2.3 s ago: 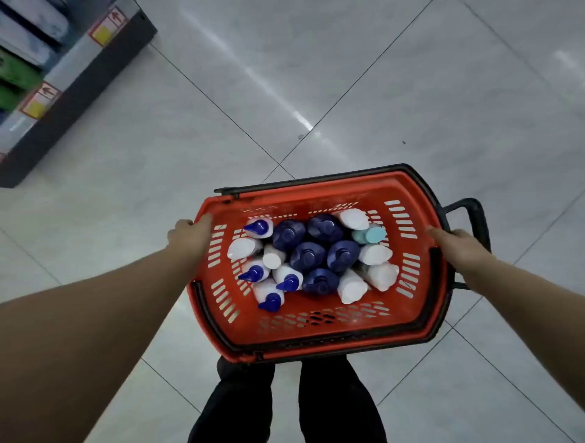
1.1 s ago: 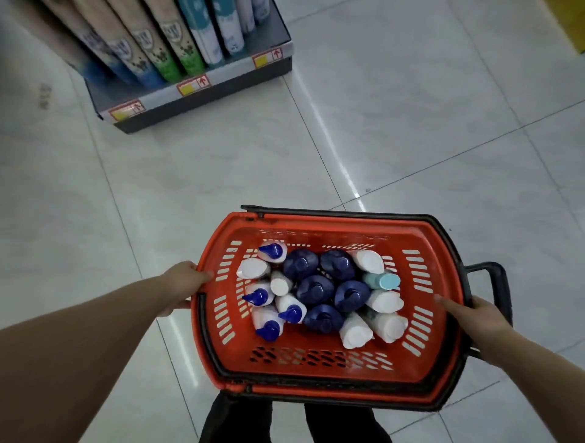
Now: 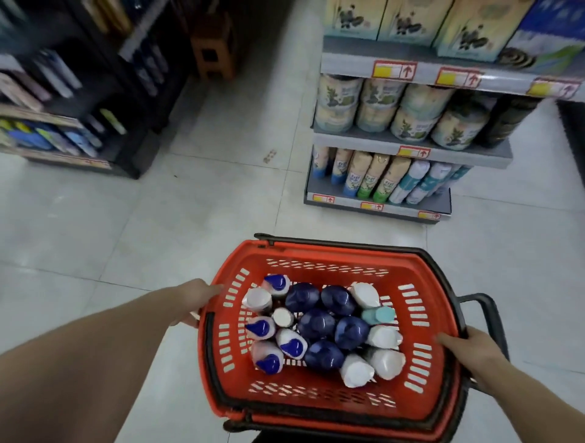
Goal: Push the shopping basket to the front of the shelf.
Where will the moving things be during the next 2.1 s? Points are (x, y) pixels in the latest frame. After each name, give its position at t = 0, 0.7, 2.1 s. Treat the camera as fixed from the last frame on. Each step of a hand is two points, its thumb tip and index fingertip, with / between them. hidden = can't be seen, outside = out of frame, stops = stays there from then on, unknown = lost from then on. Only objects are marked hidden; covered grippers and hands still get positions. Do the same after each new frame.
red shopping basket: (331, 338) (242, 189) (162, 47)
left hand: (229, 286)/(225, 302) (150, 164)/(146, 176) (125, 1)/(121, 14)
right hand: (435, 340)/(444, 337) (322, 180)/(332, 180) (214, 69)/(228, 80)

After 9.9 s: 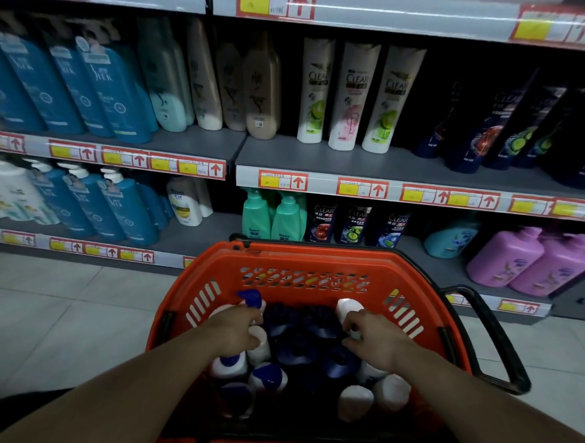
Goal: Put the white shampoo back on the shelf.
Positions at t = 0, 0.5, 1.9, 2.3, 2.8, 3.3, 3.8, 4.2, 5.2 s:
white shampoo bottle with gold swirl: (259, 345) (260, 344) (273, 280) (287, 260) (266, 199) (236, 154) (204, 106) (206, 96) (203, 86)
left hand: (258, 336)/(262, 315) (258, 344)/(265, 324) (269, 234)/(262, 233) (280, 224)/(277, 217) (256, 209)/(258, 213) (218, 159)/(227, 170) (185, 105)/(192, 112) (192, 100)/(191, 94) (199, 110)/(194, 108)
right hand: (344, 336)/(343, 323) (341, 349)/(335, 334) (273, 318)/(280, 283) (272, 296)/(281, 266) (241, 226)/(253, 206) (202, 162)/(225, 158) (192, 121)/(200, 112) (197, 119)/(201, 102) (206, 96)/(217, 101)

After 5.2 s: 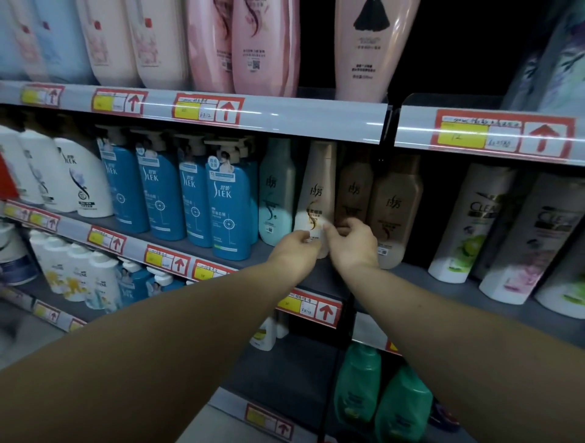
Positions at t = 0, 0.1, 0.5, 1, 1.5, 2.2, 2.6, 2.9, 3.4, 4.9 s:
left hand: (319, 237)/(308, 229) (318, 229)/(307, 224) (340, 224)/(333, 230) (495, 311)/(456, 314) outside outside outside outside outside outside
right hand: (328, 219)/(336, 222) (331, 220)/(333, 222) (359, 220)/(354, 229) (501, 315)/(499, 336) outside outside outside outside outside outside

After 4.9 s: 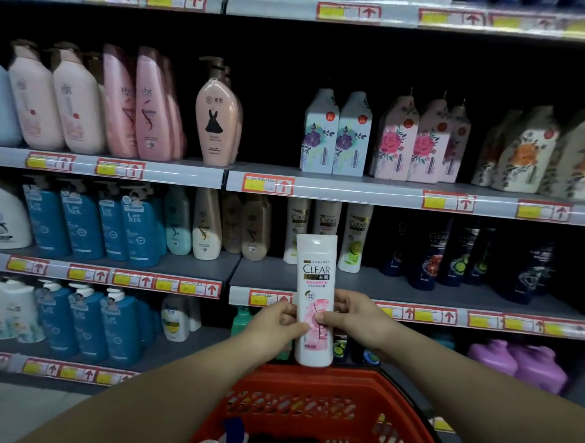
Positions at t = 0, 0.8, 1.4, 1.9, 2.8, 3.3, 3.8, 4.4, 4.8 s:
white Clear shampoo bottle with pink label: (315, 301) (330, 240) (329, 239) (328, 235) (329, 240) stops
left hand: (307, 324)/(304, 314) (323, 257)/(317, 251) (320, 273)/(313, 266) (317, 269)/(312, 264) (313, 269)/(313, 273) (300, 315)/(297, 324) (265, 392)/(257, 404) outside/(224, 438) outside/(235, 422)
right hand: (315, 318)/(311, 302) (329, 258)/(329, 247) (327, 265)/(328, 254) (325, 269)/(328, 261) (329, 261)/(331, 262) (315, 314)/(318, 311) (291, 381)/(293, 377) (266, 428)/(269, 420) outside/(250, 422)

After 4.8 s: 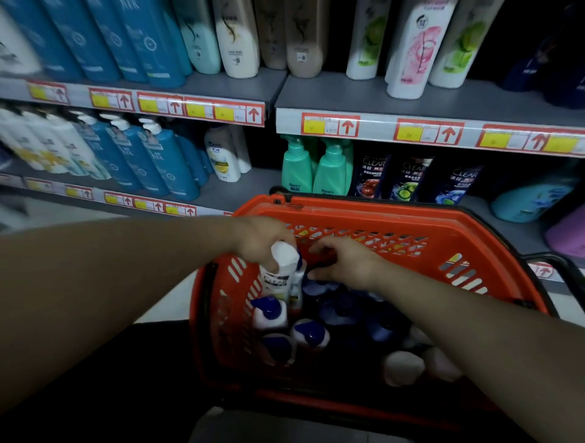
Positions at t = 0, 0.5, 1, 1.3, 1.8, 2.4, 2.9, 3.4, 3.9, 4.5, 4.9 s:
white Clear shampoo bottle with green label: (279, 271) (307, 175) (373, 135) (384, 108) (365, 78) (378, 7) (372, 11) (370, 7) outside outside outside
left hand: (277, 270)/(292, 250) (313, 100)/(327, 76) (361, 155)/(363, 140) (365, 137)/(370, 124) (343, 140)/(354, 118) (360, 73)/(362, 58) (362, 61)/(357, 53) (358, 63)/(355, 51) (362, 71)/(367, 78) (354, 60)/(359, 55) (344, 95)/(349, 113)
right hand: (309, 272)/(308, 251) (302, 223)/(306, 188) (353, 179)/(357, 147) (361, 156)/(368, 124) (349, 125)/(351, 101) (357, 62)/(365, 42) (358, 54)/(367, 32) (362, 69)/(365, 43) (363, 72)/(375, 56) (372, 75)/(379, 59) (369, 93)/(357, 93)

